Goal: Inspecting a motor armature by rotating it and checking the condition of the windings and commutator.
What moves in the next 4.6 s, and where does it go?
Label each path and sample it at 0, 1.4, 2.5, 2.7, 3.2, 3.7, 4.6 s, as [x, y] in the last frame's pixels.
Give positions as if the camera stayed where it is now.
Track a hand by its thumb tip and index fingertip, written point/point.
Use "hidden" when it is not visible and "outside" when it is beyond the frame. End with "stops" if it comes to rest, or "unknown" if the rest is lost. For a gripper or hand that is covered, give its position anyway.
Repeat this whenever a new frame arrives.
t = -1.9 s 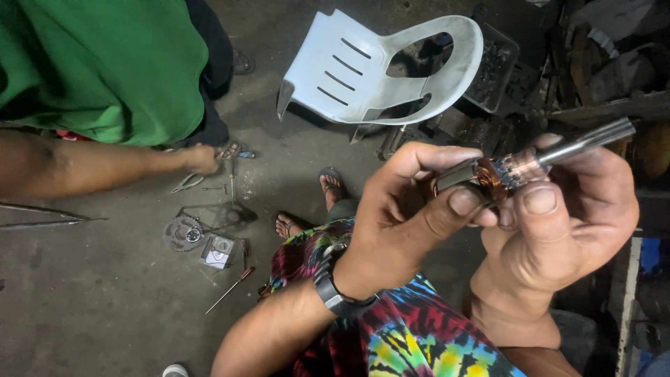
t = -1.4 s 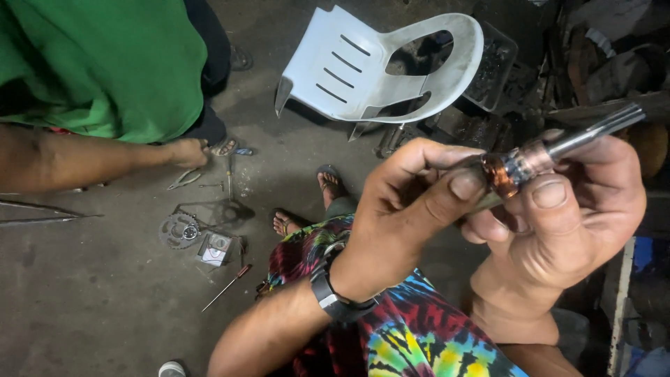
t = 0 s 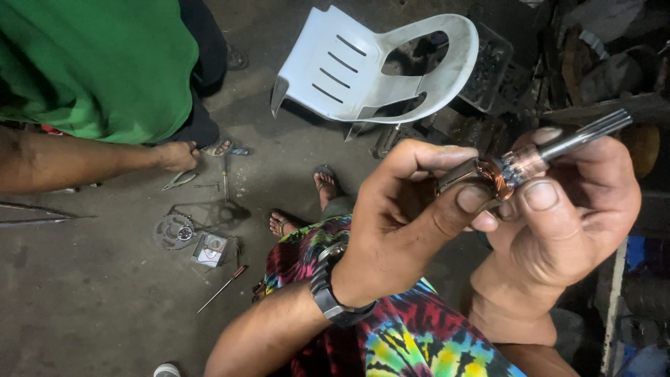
motor armature with copper windings: [517, 169] [505, 172] [527, 173] [543, 176] [558, 173] [552, 173] [552, 174]
left hand: [470, 200]/[468, 162] [464, 213]/[453, 162] [480, 208]/[494, 161] [495, 205]/[514, 161] [503, 192]/[525, 158] [489, 179]/[521, 158] [483, 172]/[525, 158]
right hand: [538, 188]/[554, 146] [515, 176]/[533, 158] [547, 194]/[563, 147] [569, 193]/[565, 161] [590, 191]/[583, 151] [583, 190]/[582, 150] [573, 190]/[588, 156]

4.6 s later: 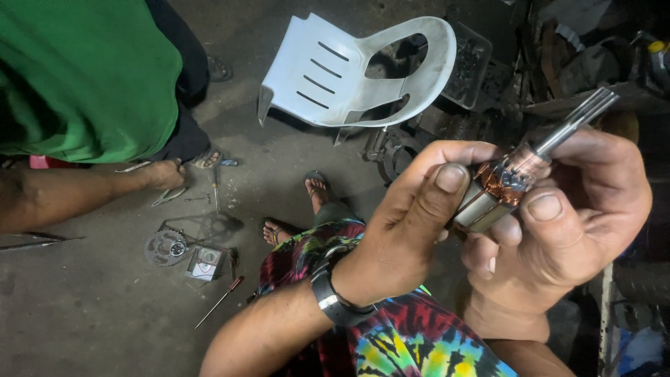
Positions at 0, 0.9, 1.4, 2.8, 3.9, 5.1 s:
motor armature with copper windings: [520, 171] [522, 167] [517, 165] [512, 166] [504, 168] [499, 165]
left hand: [453, 174]/[496, 156] [457, 185]/[494, 155] [455, 189]/[489, 154] [454, 192]/[483, 156] [455, 199]/[476, 155] [443, 190]/[475, 154]
right hand: [540, 185]/[555, 151] [544, 180]/[554, 149] [536, 188]/[570, 167] [524, 197]/[543, 186] [512, 190]/[538, 182] [517, 183]/[547, 179]

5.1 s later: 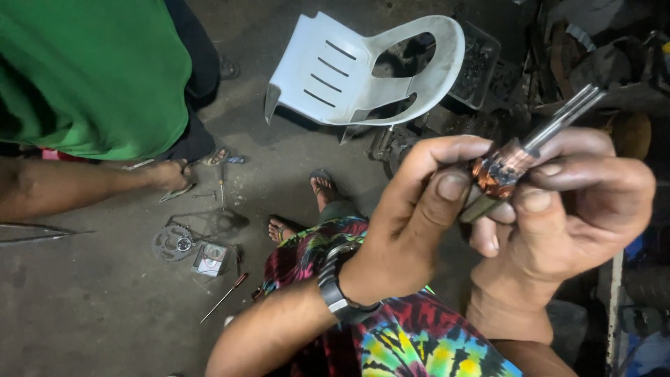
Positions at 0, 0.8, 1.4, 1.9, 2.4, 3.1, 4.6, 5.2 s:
motor armature with copper windings: [511, 163] [554, 139] [583, 130] [593, 129] [597, 133] [590, 149] [577, 147] [553, 155]
left hand: [453, 187]/[487, 152] [499, 187]/[512, 122] [535, 195]/[520, 103] [556, 199]/[527, 127] [562, 200]/[528, 136] [529, 190]/[530, 162] [538, 213]/[514, 159] [518, 208]/[500, 154]
right hand: [529, 182]/[559, 179] [546, 188]/[576, 159] [574, 182]/[596, 149] [576, 166]/[594, 152] [592, 179]/[598, 147] [587, 198]/[603, 152] [567, 206]/[581, 163] [577, 190]/[560, 163]

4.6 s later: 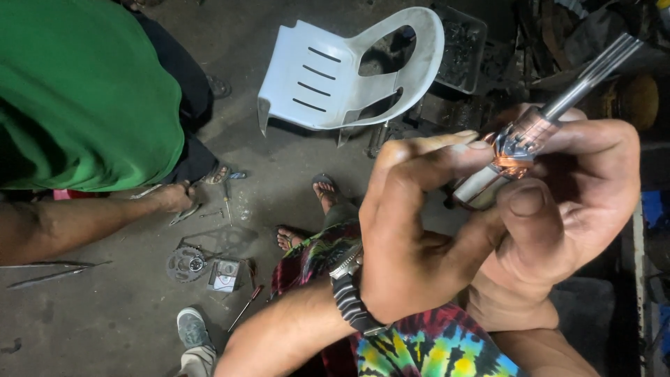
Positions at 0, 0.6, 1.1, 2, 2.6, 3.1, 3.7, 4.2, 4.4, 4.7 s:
motor armature with copper windings: [531, 133] [514, 142] [511, 150] [494, 149] [491, 155] [484, 157] [478, 155] [480, 157] [483, 157] [487, 155]
left hand: [504, 204]/[470, 153] [480, 202]/[454, 149] [471, 203]/[459, 162] [460, 196]/[449, 162] [453, 197]/[454, 178] [449, 197]/[443, 183] [440, 197]/[438, 182] [456, 190]/[442, 194] [431, 200]/[432, 171] [428, 207]/[429, 158]
right hand: [523, 196]/[543, 147] [547, 174]/[531, 146] [530, 162]/[558, 117] [506, 146]/[550, 120] [498, 152]/[556, 138] [491, 162]/[556, 143] [498, 155]/[557, 93] [494, 159]/[524, 113] [491, 157]/[530, 114] [500, 154]/[559, 121]

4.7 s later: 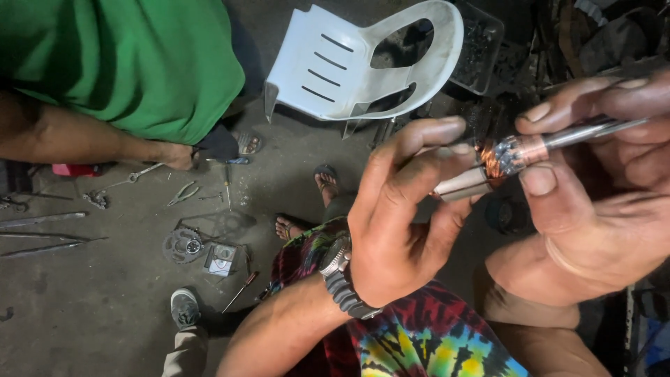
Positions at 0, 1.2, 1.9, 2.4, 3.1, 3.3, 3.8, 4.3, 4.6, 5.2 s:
motor armature with copper windings: [521, 154] [515, 153] [530, 162] [536, 164] [541, 167] [539, 169] [538, 171] [539, 167] stops
left hand: [457, 204]/[460, 153] [464, 198]/[463, 181] [478, 206]/[463, 176] [490, 213]/[467, 176] [492, 223]/[464, 156] [492, 221]/[467, 158] [487, 222]/[466, 159] [481, 217]/[468, 156] [481, 218]/[460, 162] [492, 233]/[448, 176]
right hand: [534, 154]/[600, 123] [546, 151]/[599, 110] [543, 161]/[568, 144] [552, 170]/[558, 174] [559, 168]/[581, 139] [532, 175]/[544, 185] [512, 179]/[550, 188] [598, 168]/[614, 127] [592, 164]/[614, 93] [598, 157]/[596, 99]

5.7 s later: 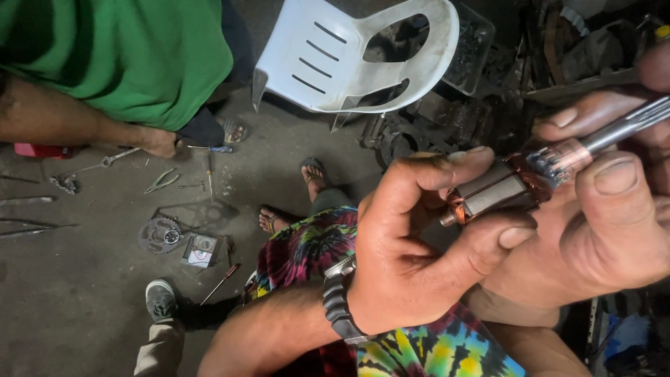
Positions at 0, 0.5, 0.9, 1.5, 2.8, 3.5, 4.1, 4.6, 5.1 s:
motor armature with copper windings: [557, 163] [552, 162] [552, 160] [551, 160] [555, 177] [543, 167] [519, 153] [504, 149] [490, 138]
left hand: [511, 239]/[466, 178] [512, 241]/[461, 180] [513, 238]/[456, 179] [502, 224]/[475, 165] [473, 191]/[496, 166] [486, 225]/[455, 171] [468, 213]/[435, 160] [461, 208]/[426, 159] [446, 195]/[410, 156]
right hand: [614, 160]/[625, 84] [608, 159]/[627, 91] [606, 157]/[623, 84] [609, 154]/[629, 84] [623, 187]/[571, 146] [592, 179]/[634, 91] [525, 182]/[599, 65] [514, 169]/[597, 44] [511, 168]/[587, 27]

